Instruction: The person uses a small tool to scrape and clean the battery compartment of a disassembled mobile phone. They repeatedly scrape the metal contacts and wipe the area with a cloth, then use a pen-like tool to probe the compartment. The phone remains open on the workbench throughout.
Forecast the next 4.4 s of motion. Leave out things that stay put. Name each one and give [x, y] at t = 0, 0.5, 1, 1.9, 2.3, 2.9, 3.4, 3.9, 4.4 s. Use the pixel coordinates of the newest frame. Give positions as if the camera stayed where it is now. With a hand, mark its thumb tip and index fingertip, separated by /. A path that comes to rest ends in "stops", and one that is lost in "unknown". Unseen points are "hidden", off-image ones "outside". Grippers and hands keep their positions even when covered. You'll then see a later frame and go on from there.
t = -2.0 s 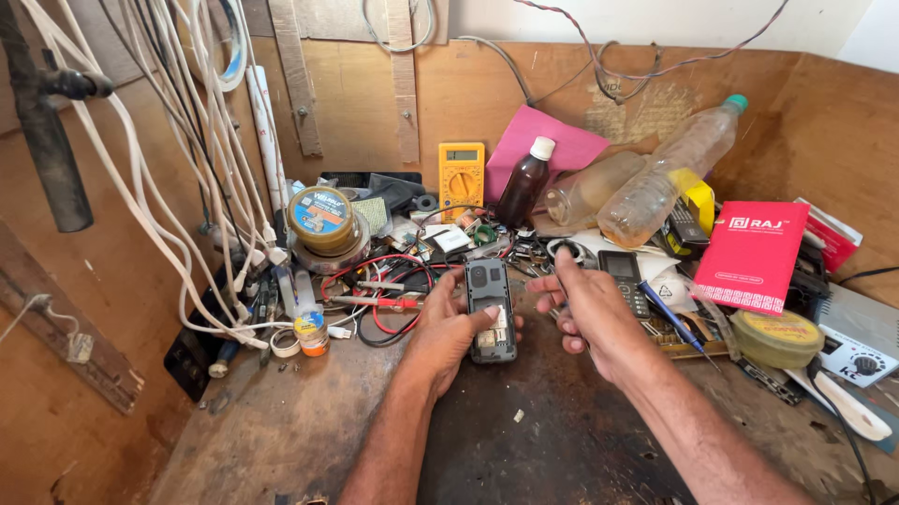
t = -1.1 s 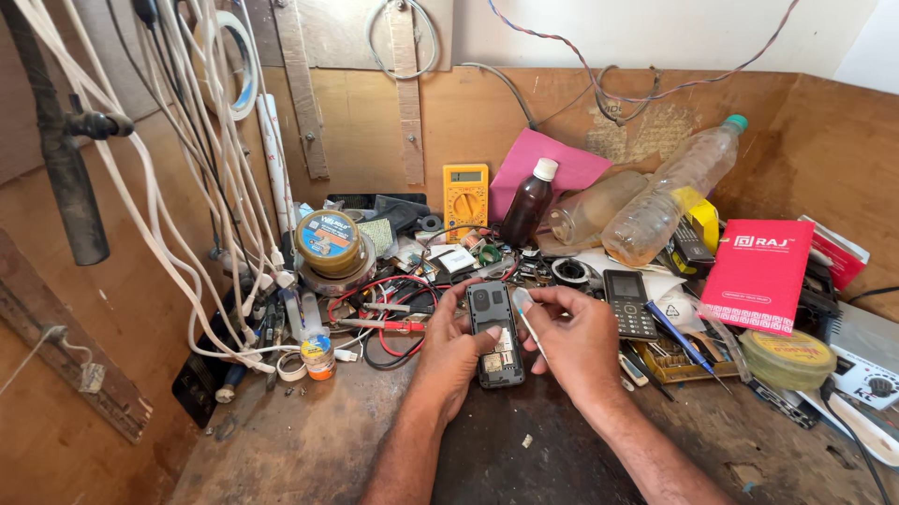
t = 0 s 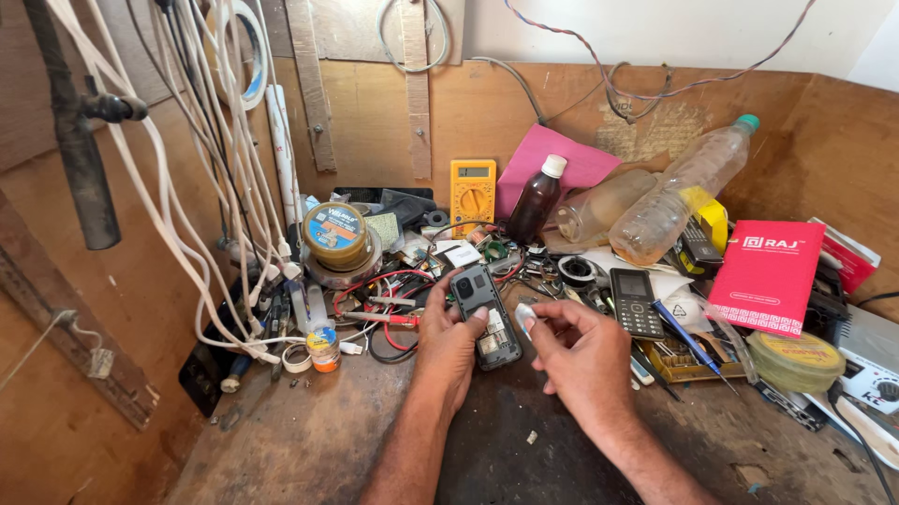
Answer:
flat metal pry tool with white and yellow label: [532, 327] [523, 332] hidden hidden [530, 333] [518, 336] [542, 370] [542, 374] [546, 345]
left hand: [485, 314]/[461, 271] [484, 314]/[459, 269] [485, 311]/[454, 260] [479, 311]/[449, 263] [476, 310]/[449, 263] [473, 309]/[446, 264] [475, 305]/[453, 259] [507, 314]/[462, 268] [486, 299]/[465, 275]
right hand: [528, 323]/[527, 313] [526, 334]/[528, 318] [521, 334]/[522, 321] [515, 331]/[514, 319] [524, 328]/[523, 321] [517, 335]/[520, 321] [519, 335]/[516, 331] [519, 343]/[512, 336] [539, 331]/[540, 325]

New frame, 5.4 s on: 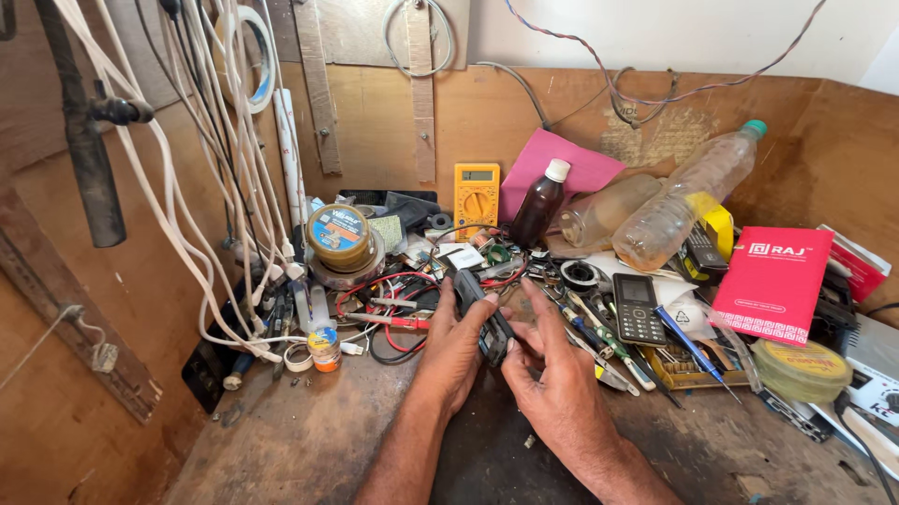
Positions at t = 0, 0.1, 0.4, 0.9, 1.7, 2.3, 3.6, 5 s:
flat metal pry tool with white and yellow label: hidden hidden hidden hidden [543, 357] hidden [516, 285] hidden
left hand: [491, 300]/[451, 278] [507, 301]/[452, 276] [521, 320]/[454, 278] [515, 324]/[453, 279] [498, 311]/[469, 276] [502, 316]/[478, 283] [515, 336]/[465, 265] [520, 333]/[472, 267]
right hand: [515, 350]/[533, 283] [525, 345]/[548, 278] [530, 342]/[558, 274] [529, 345]/[554, 278] [514, 356]/[525, 296] [514, 366]/[525, 286] [514, 290]/[515, 276] [511, 303]/[509, 285]

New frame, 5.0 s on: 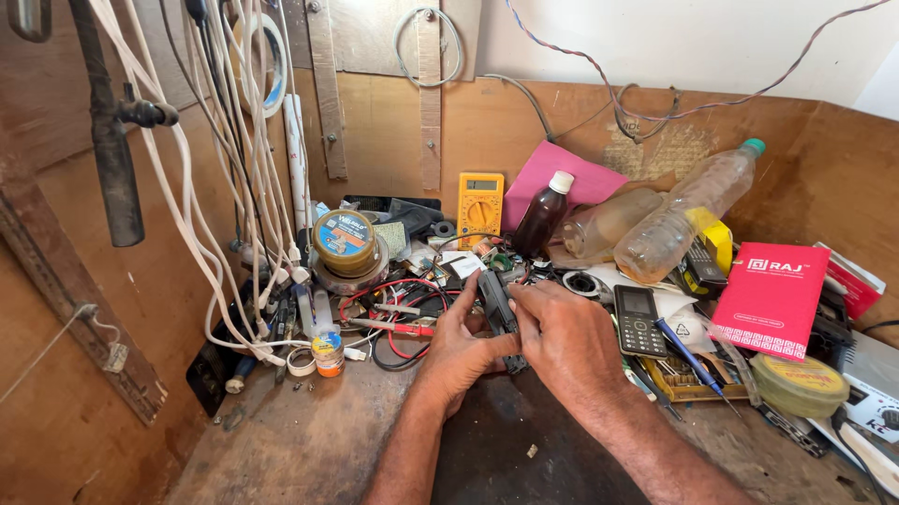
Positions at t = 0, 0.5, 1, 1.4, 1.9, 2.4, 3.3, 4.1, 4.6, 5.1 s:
grey opened mobile phone: [500, 317] [501, 316] [481, 330] [482, 326] [488, 325] [494, 327] [512, 314] [505, 334] stops
flat metal pry tool with white and yellow label: hidden [547, 305] [542, 339] [531, 363] [521, 358] [522, 356] [577, 339] [520, 302] [529, 310] [538, 318]
left hand: [524, 341]/[477, 273] [521, 340]/[475, 279] [480, 301]/[472, 294] [459, 300]/[464, 272] [468, 295]/[490, 283] [477, 300]/[495, 286] [497, 305]/[483, 293] [496, 319]/[482, 284] stops
right hand: [516, 310]/[514, 293] [552, 300]/[548, 293] [540, 334]/[535, 330] [496, 376]/[510, 350] [493, 386]/[503, 356] [499, 387]/[505, 365] [543, 337]/[547, 343] [520, 300]/[520, 286] [514, 304]/[511, 287] [518, 298]/[516, 295]

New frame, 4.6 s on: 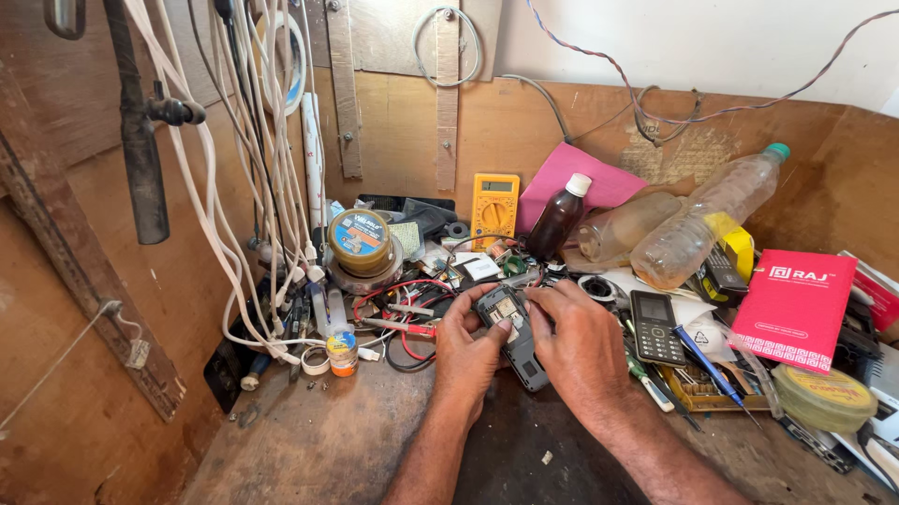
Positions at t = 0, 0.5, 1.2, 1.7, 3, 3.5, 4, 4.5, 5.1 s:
grey opened mobile phone: [514, 337] [518, 340] [519, 341] [519, 351] [523, 356] [523, 356] [502, 342] stops
flat metal pry tool with white and yellow label: [547, 315] [556, 323] [555, 324] [543, 326] [570, 359] [585, 370] [564, 351] [553, 350] [567, 376]
left hand: [511, 324]/[498, 288] [510, 322]/[498, 289] [507, 323]/[497, 289] [480, 286]/[495, 293] [496, 293]/[504, 299] [498, 293]/[502, 294] [465, 291]/[467, 303] [462, 290]/[453, 302] [462, 292]/[452, 304]
right hand: [533, 309]/[531, 292] [536, 302]/[534, 299] [529, 299]/[529, 297] [518, 308]/[519, 306] [547, 343]/[541, 338] [554, 352]/[553, 350] [561, 354]/[562, 343] [549, 356]/[553, 345] [544, 352]/[546, 339]

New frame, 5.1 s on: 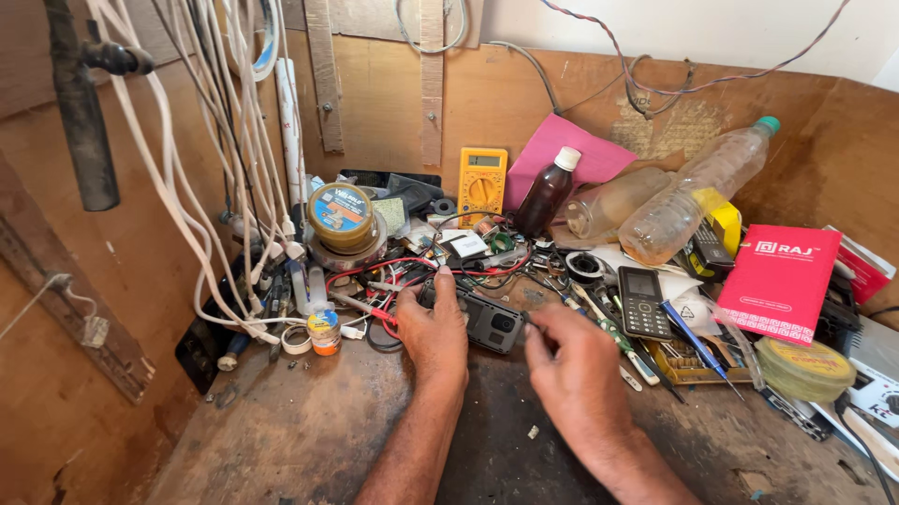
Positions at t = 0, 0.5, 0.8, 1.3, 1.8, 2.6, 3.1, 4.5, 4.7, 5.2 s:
grey opened mobile phone: [485, 321] [482, 326] [481, 324] [480, 325] [484, 317] [506, 294] [516, 302] [513, 301] [501, 292] [477, 296]
flat metal pry tool with white and yellow label: [550, 354] [562, 375] [560, 375] [550, 389] [563, 393] [597, 305] [579, 289] [573, 334] [564, 339] [546, 349]
left hand: [444, 271]/[435, 284] [440, 269]/[439, 276] [439, 272]/[440, 279] [436, 271]/[434, 277] [431, 266]/[433, 270] [538, 297]/[473, 220] [542, 313]/[483, 218] [480, 270]/[511, 287] [482, 276]/[496, 271] [501, 294]/[451, 260]
right hand: [528, 330]/[530, 317] [533, 342]/[530, 336] [530, 340]/[528, 335] [525, 348]/[525, 346] [543, 345]/[541, 345] [566, 296]/[566, 290] [536, 298]/[534, 293] [550, 309]/[548, 291] [539, 317]/[537, 297] [522, 326]/[517, 297]

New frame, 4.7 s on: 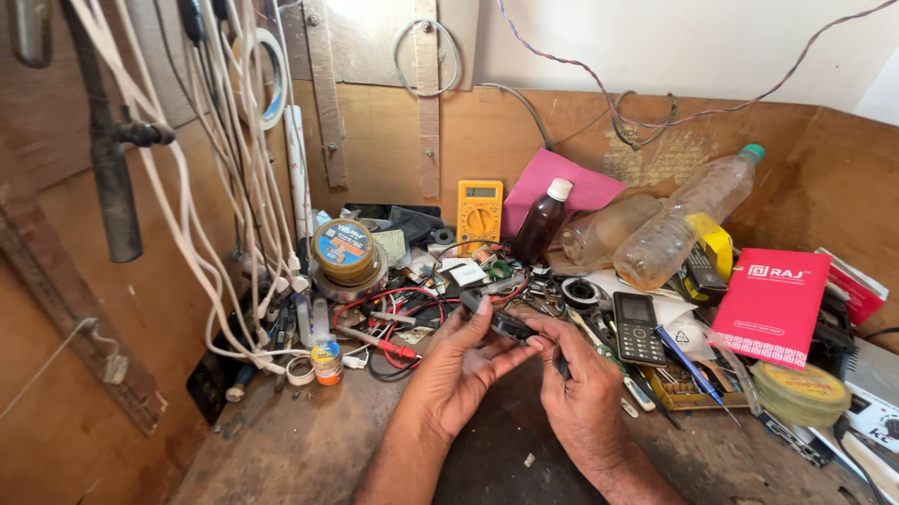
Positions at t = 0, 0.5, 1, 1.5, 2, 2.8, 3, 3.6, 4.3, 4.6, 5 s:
grey opened mobile phone: [500, 317] [478, 321] [482, 328] [487, 329] [490, 328] [480, 314] [479, 315] [481, 317] [500, 316] [501, 317] [510, 319]
flat metal pry tool with white and yellow label: [562, 362] [545, 372] [539, 378] [536, 376] [541, 370] [542, 360] [540, 359] [544, 362] [567, 346] [568, 354] [578, 347]
left hand: [482, 302]/[496, 296] [500, 319]/[453, 286] [502, 324]/[459, 289] [520, 341]/[484, 296] [518, 343]/[488, 296] [502, 348]/[446, 286] [501, 349]/[448, 284] [499, 350]/[450, 288] [527, 372]/[473, 279] [530, 366]/[473, 281] [543, 373]/[476, 279]
right hand: [537, 340]/[535, 321] [521, 350]/[516, 322] [516, 364]/[524, 307] [516, 371]/[533, 305] [520, 362]/[543, 302] [511, 352]/[518, 328] [508, 353]/[515, 329] [515, 349]/[506, 324] [528, 338]/[532, 325] [531, 346]/[526, 339] [539, 347]/[530, 345]

